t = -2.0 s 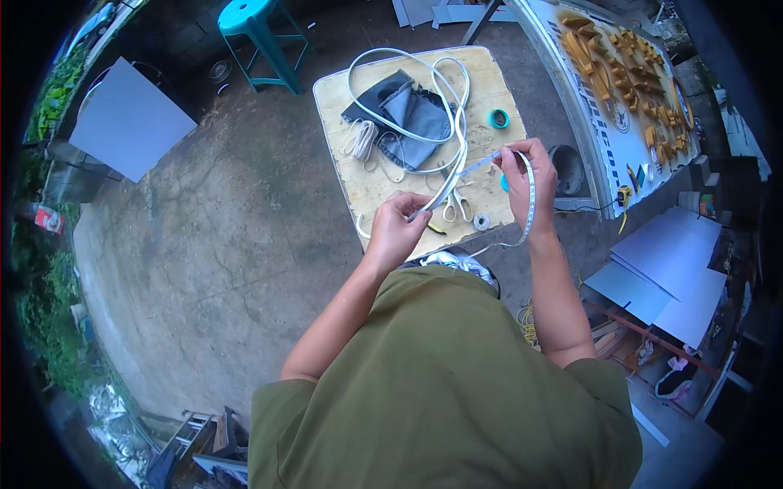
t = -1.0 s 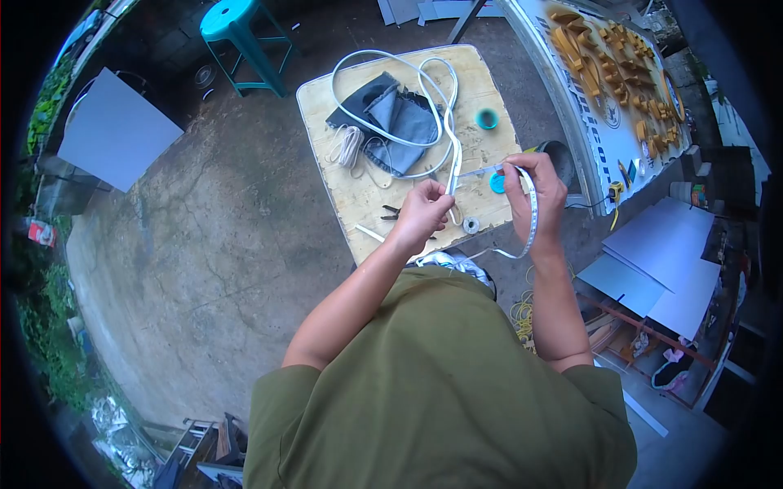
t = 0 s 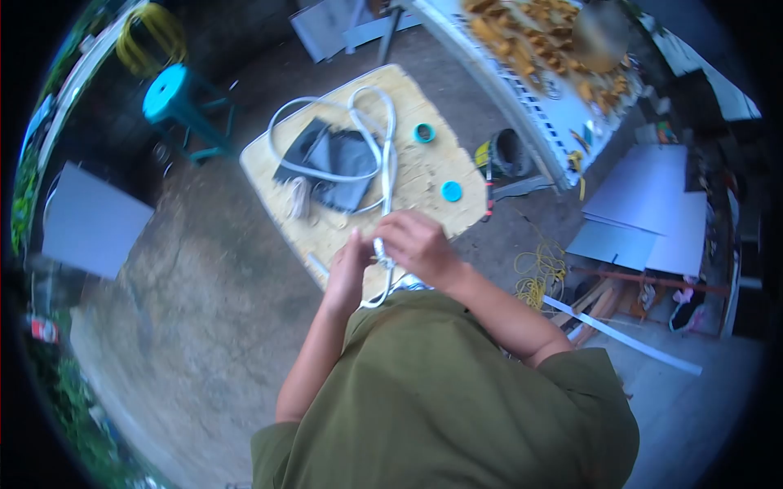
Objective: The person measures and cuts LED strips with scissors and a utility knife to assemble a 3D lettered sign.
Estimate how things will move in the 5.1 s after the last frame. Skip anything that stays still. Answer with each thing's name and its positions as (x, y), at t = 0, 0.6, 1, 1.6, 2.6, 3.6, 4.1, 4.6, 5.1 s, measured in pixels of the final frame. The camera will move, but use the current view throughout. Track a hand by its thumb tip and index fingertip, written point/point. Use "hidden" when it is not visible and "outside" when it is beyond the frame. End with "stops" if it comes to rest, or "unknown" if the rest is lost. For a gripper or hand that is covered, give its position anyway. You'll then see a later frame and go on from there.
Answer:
long white LED neon strip: (388, 165) (409, 154) (385, 177) (385, 207) (387, 206) (378, 266) (211, 330) (447, 317) (599, 259)
thin bare LED strip piece: (382, 254) (391, 244) (331, 266) (313, 332) (353, 342) (383, 346) hidden outside (721, 407)
left hand: (354, 232)/(384, 237) (389, 290)/(401, 279) (309, 328)/(328, 313) (289, 358)/(301, 353) (313, 384)/(322, 382) (309, 361)/(316, 342) (292, 213)/(270, 194) (337, 190)/(316, 201) (285, 66)/(296, 64)
right hand: (386, 244)/(383, 236) (399, 199)/(399, 191) (372, 210)/(374, 205) (402, 235)/(402, 228) (399, 219)/(399, 220) outside unknown

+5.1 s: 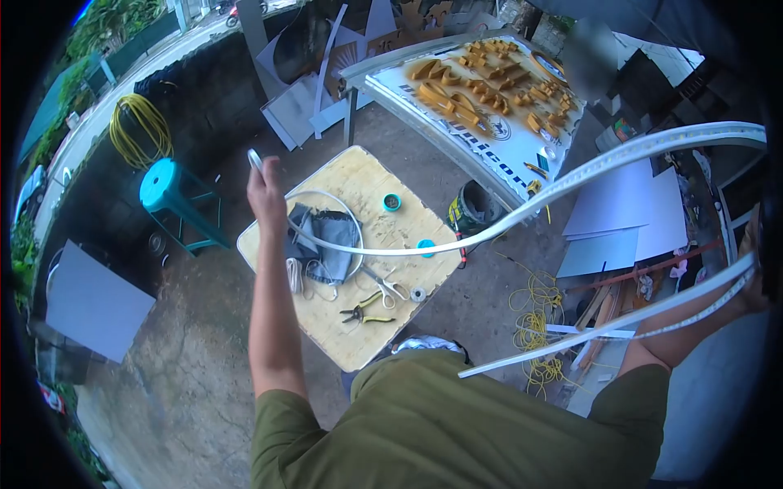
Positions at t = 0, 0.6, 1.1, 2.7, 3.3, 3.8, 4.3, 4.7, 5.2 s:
long white LED neon strip: (477, 238) (621, 171) (603, 465) (679, 281) (668, 193) (649, 135) (612, 113) (588, 118) (605, 92)
thin bare LED strip piece: (697, 315) (712, 316) (704, 433) (718, 335) (708, 222) (681, 147) (638, 110) (623, 104) (608, 89)

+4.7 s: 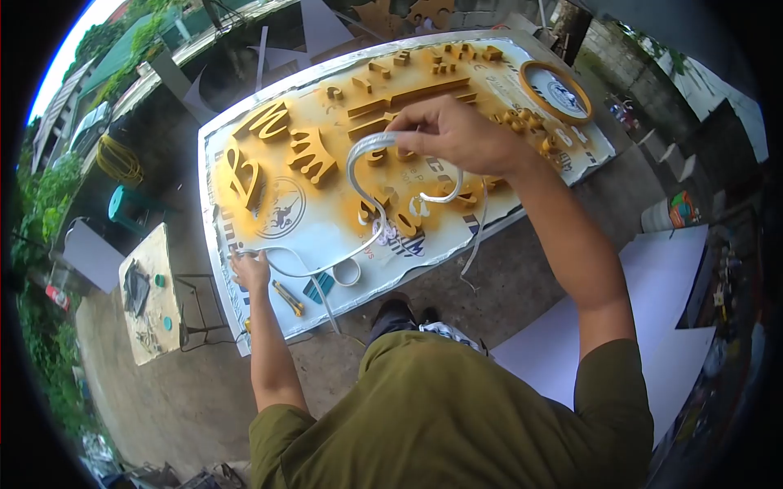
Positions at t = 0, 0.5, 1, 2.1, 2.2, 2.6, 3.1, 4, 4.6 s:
long white LED neon strip: (367, 242) (346, 180) (345, 142) (359, 155) (362, 154) (366, 152) (370, 157) (370, 153) (371, 140)
thin bare LED strip piece: (482, 220) (411, 157) (373, 122) (410, 98) (412, 101) (416, 109) (421, 113) (426, 115) (430, 112)
left hand: (262, 248)/(252, 254) (328, 128)/(308, 103) (314, 89)/(311, 82) (340, 127)/(344, 126) (340, 128)/(345, 127) (342, 129)/(350, 129) (345, 134)/(352, 133) (368, 127)/(368, 126) (374, 125)/(370, 127)
right hand: (396, 143)/(388, 140) (325, 122)/(320, 121) (374, 147)/(369, 130) (465, 83)/(464, 85) (470, 87)/(469, 90) (481, 99)/(480, 99) (483, 102)/(482, 101) (500, 100)/(500, 99) (501, 99)/(502, 98)

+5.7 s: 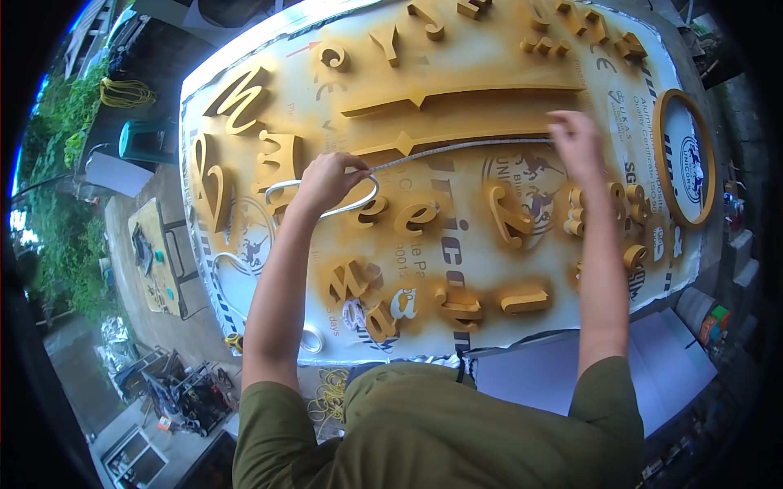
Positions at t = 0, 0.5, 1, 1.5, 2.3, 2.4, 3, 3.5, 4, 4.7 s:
long white LED neon strip: (355, 204) (316, 236) (222, 282) (244, 296) (241, 324) (237, 324) (229, 364) (221, 346) (245, 338) (250, 311)
thin bare LED strip piece: (459, 145) (415, 185) (358, 237) (271, 301) (259, 311) (252, 306) (213, 331) (243, 333) (250, 332) hidden
left hand: (367, 175)/(364, 171) (311, 223)/(315, 208) (282, 268)/(293, 255) (253, 314)/(258, 289) (243, 280)/(251, 279) (238, 279)/(247, 278) (226, 358)/(229, 346) (251, 350)/(256, 344) (256, 353)/(260, 347) (258, 327)/(265, 323)
right hand: (555, 130)/(556, 118) (329, 212)/(332, 205) (297, 270)/(303, 257) (256, 318)/(261, 305) (237, 342)/(242, 329) (233, 335)/(239, 321) (210, 333)/(220, 323) (235, 334)/(240, 323) (248, 330)/(250, 318) (181, 333)/(180, 328)

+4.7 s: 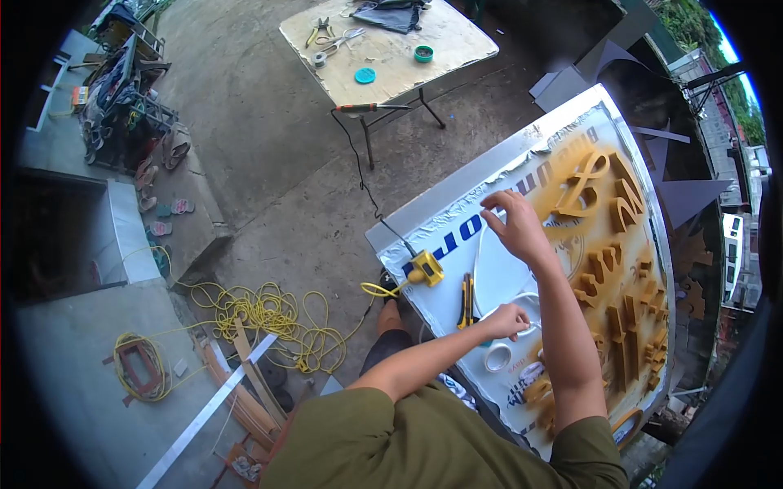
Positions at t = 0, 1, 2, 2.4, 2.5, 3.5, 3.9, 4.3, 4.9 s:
long white LED neon strip: (520, 300) (517, 298) (520, 291) (547, 303) (555, 310) (565, 334) (569, 337) (572, 340) (566, 335)
thin bare LED strip piece: hidden hidden (555, 342) (560, 340) (557, 338) (569, 339) stops
white-handled scissors: (339, 42) (340, 40) (434, 19) (532, 347) (530, 372) (536, 398) (547, 401) (543, 399) (546, 393)
left hand: (527, 326)/(525, 326) (506, 318)/(508, 320) (515, 319)/(515, 318) (536, 335)/(533, 334) (540, 346)/(536, 345) (554, 363)/(549, 361) (557, 362)/(552, 364) (561, 371)/(553, 371) (556, 372)/(550, 373)
right hand: (485, 215)/(488, 208) (339, 57)/(329, 51) (442, 41)/(446, 32) (521, 387)/(529, 387) (522, 405)/(528, 403) (520, 406)/(525, 391) (527, 417)/(529, 406) (524, 413)/(526, 401) (528, 407)/(529, 396)

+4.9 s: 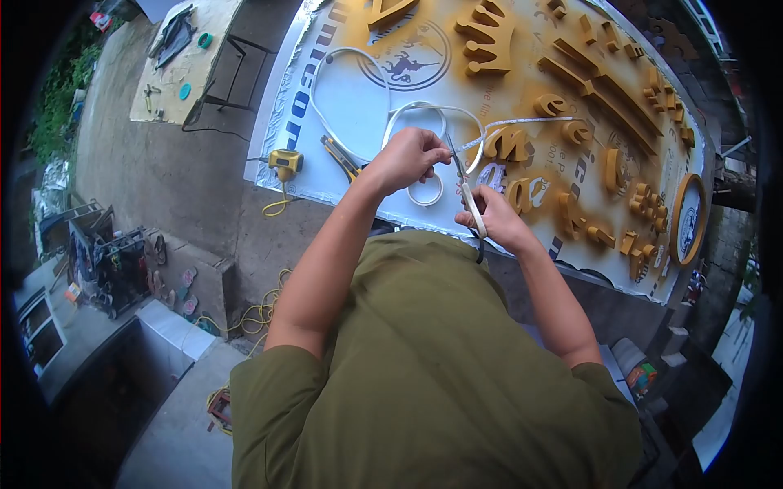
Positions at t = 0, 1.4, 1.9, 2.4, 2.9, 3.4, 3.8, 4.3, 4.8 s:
long white LED neon strip: (414, 106) (401, 106) (400, 105) (398, 104) (402, 100) (415, 99) (436, 105) (471, 102) (485, 69)
white-handled scissors: (466, 187) (466, 181) (464, 180) (477, 176) (459, 212) (440, 206) (447, 209) stops
left hand: (447, 154)/(446, 161) (448, 151)/(445, 158) (447, 150)/(444, 158) (433, 147)/(433, 154) (399, 145)/(405, 147) (412, 132)/(419, 132) (435, 127)/(439, 123) (460, 104)/(460, 100) (476, 75)/(476, 62)
right hand: (450, 218)/(464, 205) (449, 212)/(468, 206) (450, 211)/(469, 206) (461, 197)/(469, 189) (454, 233)/(471, 215) (457, 224)/(459, 213) (451, 147)/(459, 129) (465, 128)/(474, 125) (479, 103)/(489, 98)

